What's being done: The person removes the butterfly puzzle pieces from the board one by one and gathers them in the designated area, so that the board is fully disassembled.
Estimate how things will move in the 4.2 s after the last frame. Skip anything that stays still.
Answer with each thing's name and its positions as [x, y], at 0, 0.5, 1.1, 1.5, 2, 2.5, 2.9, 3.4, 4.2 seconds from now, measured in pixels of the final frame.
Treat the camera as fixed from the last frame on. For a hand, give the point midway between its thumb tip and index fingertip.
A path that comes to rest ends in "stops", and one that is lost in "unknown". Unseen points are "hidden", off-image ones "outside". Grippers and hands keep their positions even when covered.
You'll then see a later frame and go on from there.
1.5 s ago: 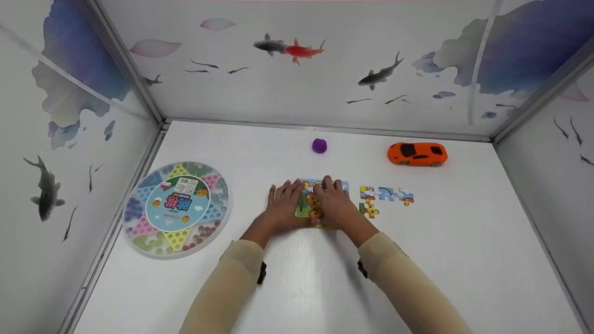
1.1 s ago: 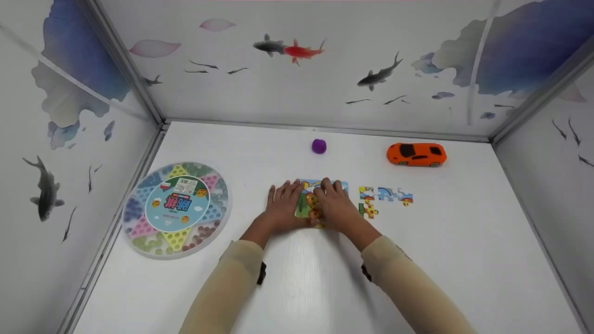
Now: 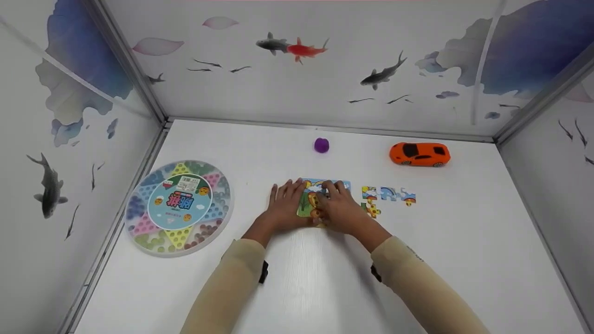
purple butterfly face puzzle piece: hidden [329, 202] [341, 203] [353, 203] [361, 205] [374, 210] [383, 212] [389, 213] [389, 213]
right hand: [320, 208] [329, 208] [345, 212] [353, 212] [366, 215] [375, 219] [382, 220] [388, 220] [388, 221]

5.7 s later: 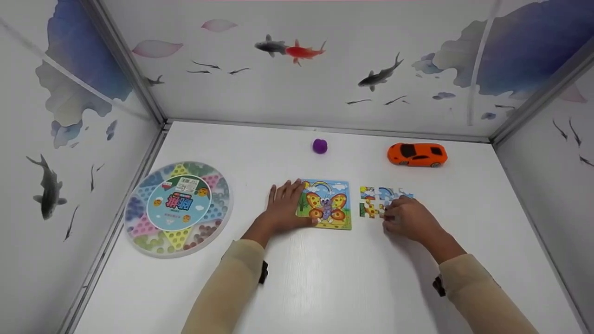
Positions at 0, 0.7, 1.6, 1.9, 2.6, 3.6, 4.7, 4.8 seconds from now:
right hand: [386, 221] [387, 219] [360, 211] [349, 210] [337, 207] [334, 206] stops

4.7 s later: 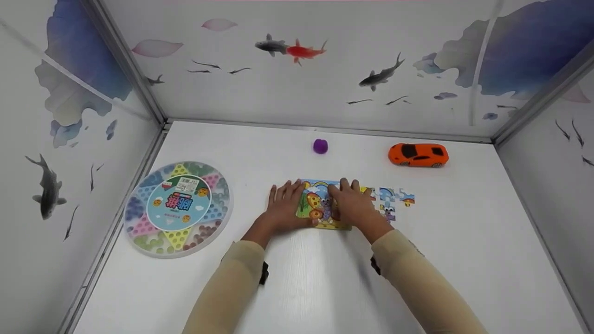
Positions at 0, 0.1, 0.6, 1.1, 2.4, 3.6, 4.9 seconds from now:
yellow butterfly wing puzzle piece: hidden hidden hidden hidden hidden [364, 202] [403, 210]
right hand: [336, 203] [336, 203] [336, 204] [335, 204] [336, 206] [360, 204] [398, 212]

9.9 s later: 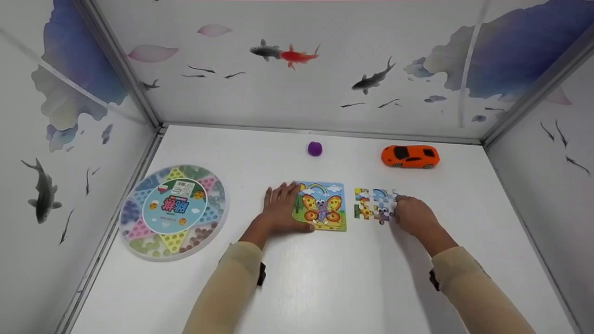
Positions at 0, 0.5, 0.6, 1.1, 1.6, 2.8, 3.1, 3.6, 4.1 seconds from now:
right hand: [399, 214] [398, 214] [398, 215] [397, 215] [399, 218] [398, 216] [398, 215] [377, 206] [346, 210]

